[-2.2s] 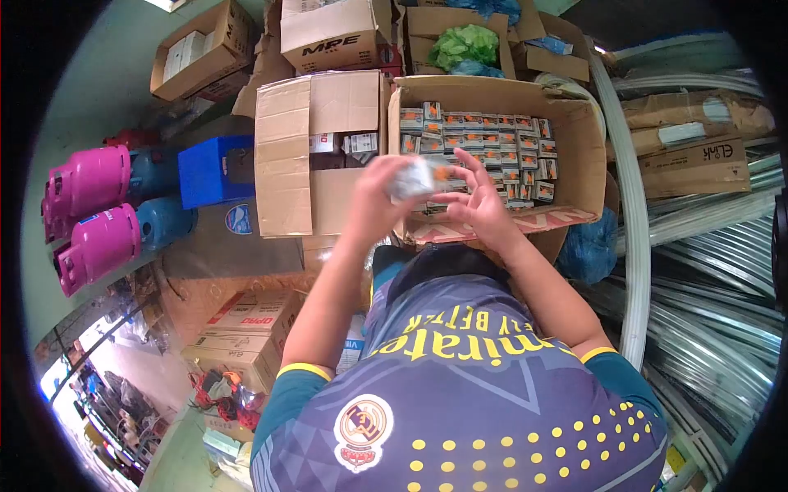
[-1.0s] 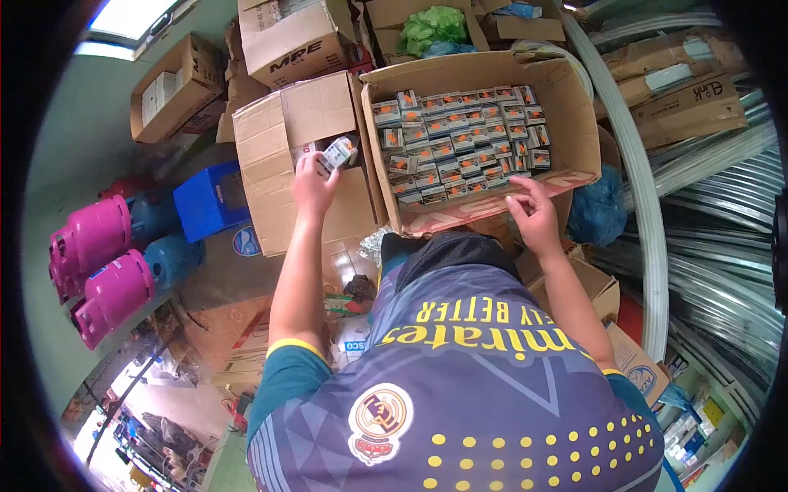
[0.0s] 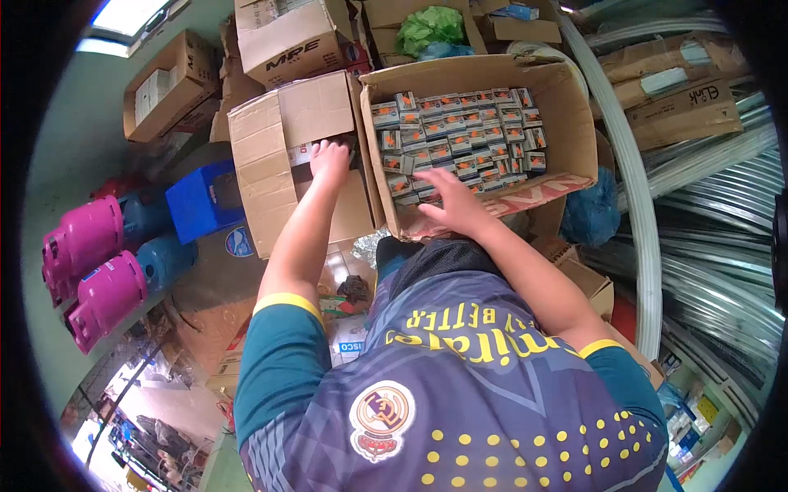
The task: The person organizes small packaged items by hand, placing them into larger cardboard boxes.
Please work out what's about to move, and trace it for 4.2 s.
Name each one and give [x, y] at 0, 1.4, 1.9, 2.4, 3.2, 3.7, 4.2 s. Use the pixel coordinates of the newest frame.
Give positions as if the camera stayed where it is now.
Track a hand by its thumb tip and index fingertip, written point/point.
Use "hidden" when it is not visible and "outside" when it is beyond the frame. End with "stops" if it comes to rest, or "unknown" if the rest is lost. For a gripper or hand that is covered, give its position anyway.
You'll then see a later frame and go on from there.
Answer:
small white and orange bulb box: hidden [437, 200] [421, 200] [416, 201] [416, 201] [416, 201] hidden
small white and orange bulb box: hidden [340, 155] [339, 147] [339, 141] [443, 170] [429, 163] hidden
left hand: [340, 163]/[341, 156] [425, 208]/[412, 145] [348, 166]/[350, 164] [350, 163]/[349, 158] [396, 274]/[389, 243] [451, 348]/[442, 344] [388, 354]/[382, 347]
right hand: [426, 207]/[420, 176] [450, 214]/[445, 185] [442, 210]/[428, 191] [482, 211]/[478, 197] [447, 182]/[435, 159] [441, 197]/[422, 162] [314, 201]/[315, 177]

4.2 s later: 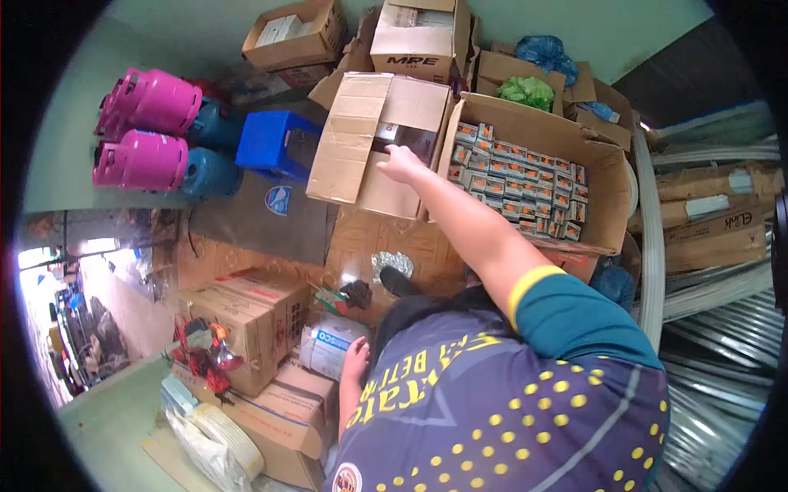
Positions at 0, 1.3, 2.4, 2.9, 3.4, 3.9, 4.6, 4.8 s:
left hand: [366, 345]/[364, 339] [305, 323]/[305, 321] [262, 171]/[282, 176] [358, 169]/[361, 172] [359, 255]/[370, 251] [297, 278]/[306, 274] [428, 276]/[433, 274] [452, 299]/[455, 297]
right hand: [382, 166]/[391, 151] [467, 73]/[440, 61] [515, 214]/[514, 207] [468, 232]/[468, 218] [150, 221]/[155, 214] [144, 234]/[154, 224] [442, 444]/[444, 445] outside/[428, 491]

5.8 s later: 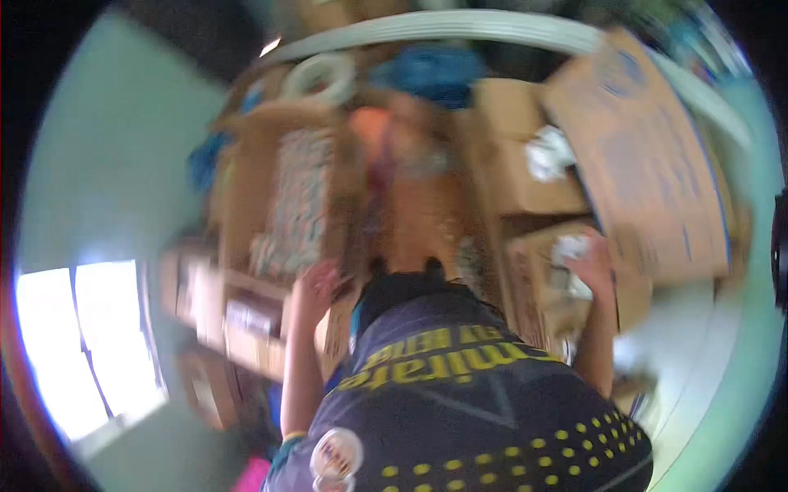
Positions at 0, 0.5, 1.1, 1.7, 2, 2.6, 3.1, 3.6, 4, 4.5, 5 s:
small white and orange bulb box: [570, 251] [285, 236] [277, 231] hidden hidden hidden hidden hidden hidden hidden hidden
small white and orange bulb box: [542, 160] [542, 160] [542, 160] [542, 160] [542, 160] [513, 160] [325, 193] [278, 230] hidden hidden hidden
small white and orange bulb box: [580, 287] [580, 287] [580, 287] [580, 287] [580, 287] [580, 287] [580, 287] [580, 287] [580, 287] [580, 289] [565, 259]
left hand: [336, 272]/[337, 263] [305, 255]/[302, 229] [279, 282]/[252, 268] [286, 280]/[268, 264] [292, 284]/[280, 265] [293, 265]/[271, 251] [338, 209]/[319, 170] [287, 234]/[272, 222] [311, 243]/[303, 232] [317, 207]/[294, 194] [483, 231]/[495, 190]
right hand: [565, 259]/[586, 231] [303, 263]/[260, 225] [287, 240]/[270, 225] [280, 197]/[280, 189] [498, 109]/[508, 101] [507, 168]/[517, 163] [346, 190]/[344, 153] [625, 256]/[631, 253] [584, 316]/[607, 309] [588, 309]/[605, 280] [561, 278]/[580, 250]

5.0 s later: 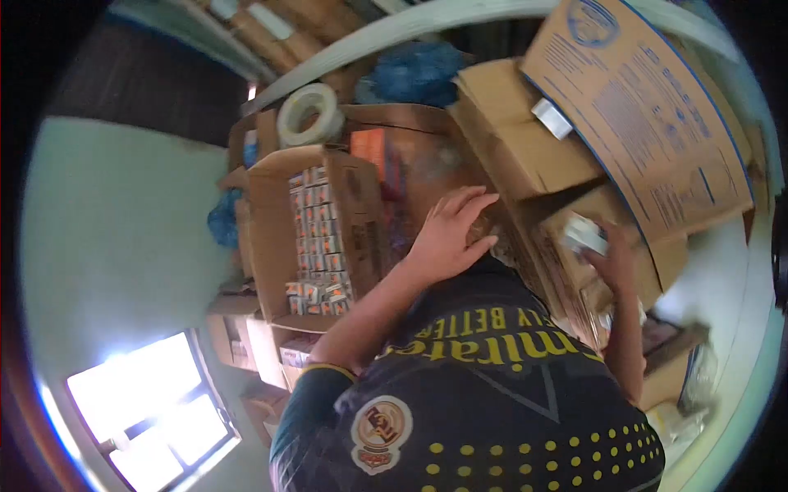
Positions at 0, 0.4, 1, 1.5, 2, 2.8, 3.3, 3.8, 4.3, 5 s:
small white and orange bulb box: [585, 235] [521, 238] [296, 219] [317, 264] [301, 270] [301, 270] hidden hidden hidden hidden
small white and orange bulb box: [621, 318] [621, 318] [628, 312] [661, 257] [365, 221] [278, 287] [292, 276] [340, 235] [321, 246] hidden
small white and orange bulb box: hidden hidden hidden [610, 313] [610, 313] [610, 313] [610, 313] [610, 313] [614, 313] [628, 271]
small white and orange bulb box: hidden hidden hidden [615, 328] [615, 328] [615, 328] [615, 328] [615, 328] [614, 328] [646, 269]
left hand: [489, 240]/[490, 196] [510, 259]/[541, 214] [296, 226]/[282, 221] [324, 266]/[301, 257] [329, 241]/[325, 193] [281, 282]/[268, 291] [305, 275]/[294, 274] [341, 243]/[332, 233] [335, 253]/[320, 246] [339, 232]/[338, 229]
right hand: [585, 256]/[597, 222] [605, 271]/[630, 244] [625, 305]/[651, 313] [641, 257]/[679, 250] [361, 250]/[337, 181] [613, 219]/[646, 201] [628, 289]/[657, 291] [632, 284]/[659, 280] [624, 294]/[650, 304] [619, 268]/[656, 265]

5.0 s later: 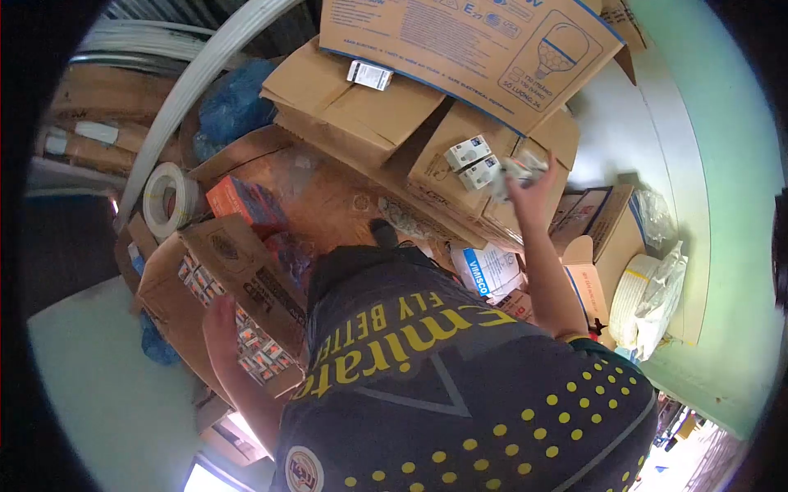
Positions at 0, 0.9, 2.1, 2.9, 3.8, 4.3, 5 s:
small white and orange bulb box: [517, 175] [323, 216] hidden [257, 313] stops
small white and orange bulb box: [532, 165] [397, 153] [275, 257] [214, 349] [235, 337] hidden hidden
pair of small white and orange bulb boxes: [474, 162] [474, 162] [468, 163] [488, 154] [479, 147] [282, 159] [179, 275]
left hand: [231, 301]/[230, 298] [332, 241]/[297, 189] [283, 279]/[253, 261] [216, 347]/[206, 357] [229, 329]/[231, 348] [174, 338]/[182, 336] [179, 299]/[148, 260]
right hand: [505, 178]/[543, 153] [411, 153]/[382, 138] [466, 140]/[488, 138] [476, 125]/[479, 135] [466, 123]/[470, 128] [269, 177]/[246, 121] [198, 312]/[127, 296]

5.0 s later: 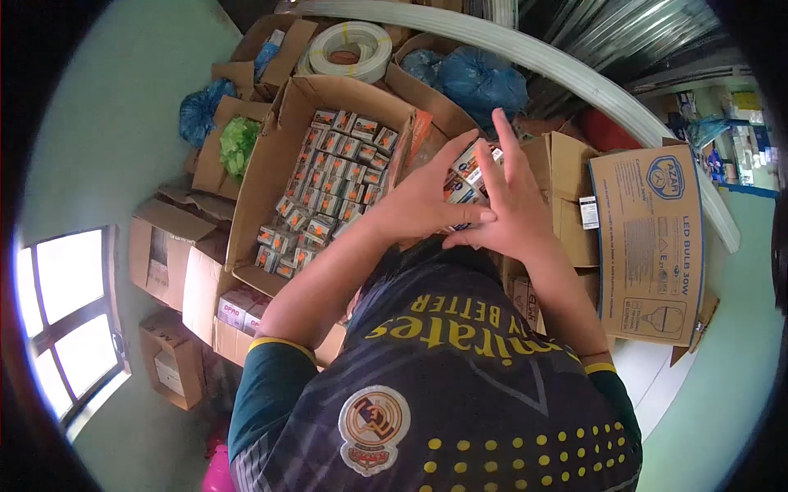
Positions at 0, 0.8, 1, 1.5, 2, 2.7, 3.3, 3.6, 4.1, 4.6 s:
pair of small white and orange bulb boxes: [470, 182] [420, 158] [326, 151] [301, 182] [288, 195] [330, 186] hidden hidden hidden hidden
small white and orange bulb box: [589, 213] [589, 213] [589, 213] [589, 213] [589, 213] [578, 204] [556, 142] [432, 150] [307, 194] [303, 200]
left hand: [489, 215]/[470, 132] [417, 173]/[393, 134] [333, 155]/[309, 151] [307, 177]/[285, 187] [298, 186]/[275, 189] [312, 169]/[280, 168] [569, 186]/[543, 136] [440, 171]/[401, 143] [341, 197]/[315, 181] [341, 211]/[319, 200]
right hand: [451, 227]/[473, 135] [467, 185]/[474, 129] [509, 189]/[516, 159] [554, 248]/[555, 243] [564, 258]/[568, 254] [571, 210]/[591, 201] [564, 151]/[555, 129] [498, 143]/[488, 127] [518, 135]/[512, 136] [513, 98]/[509, 100]

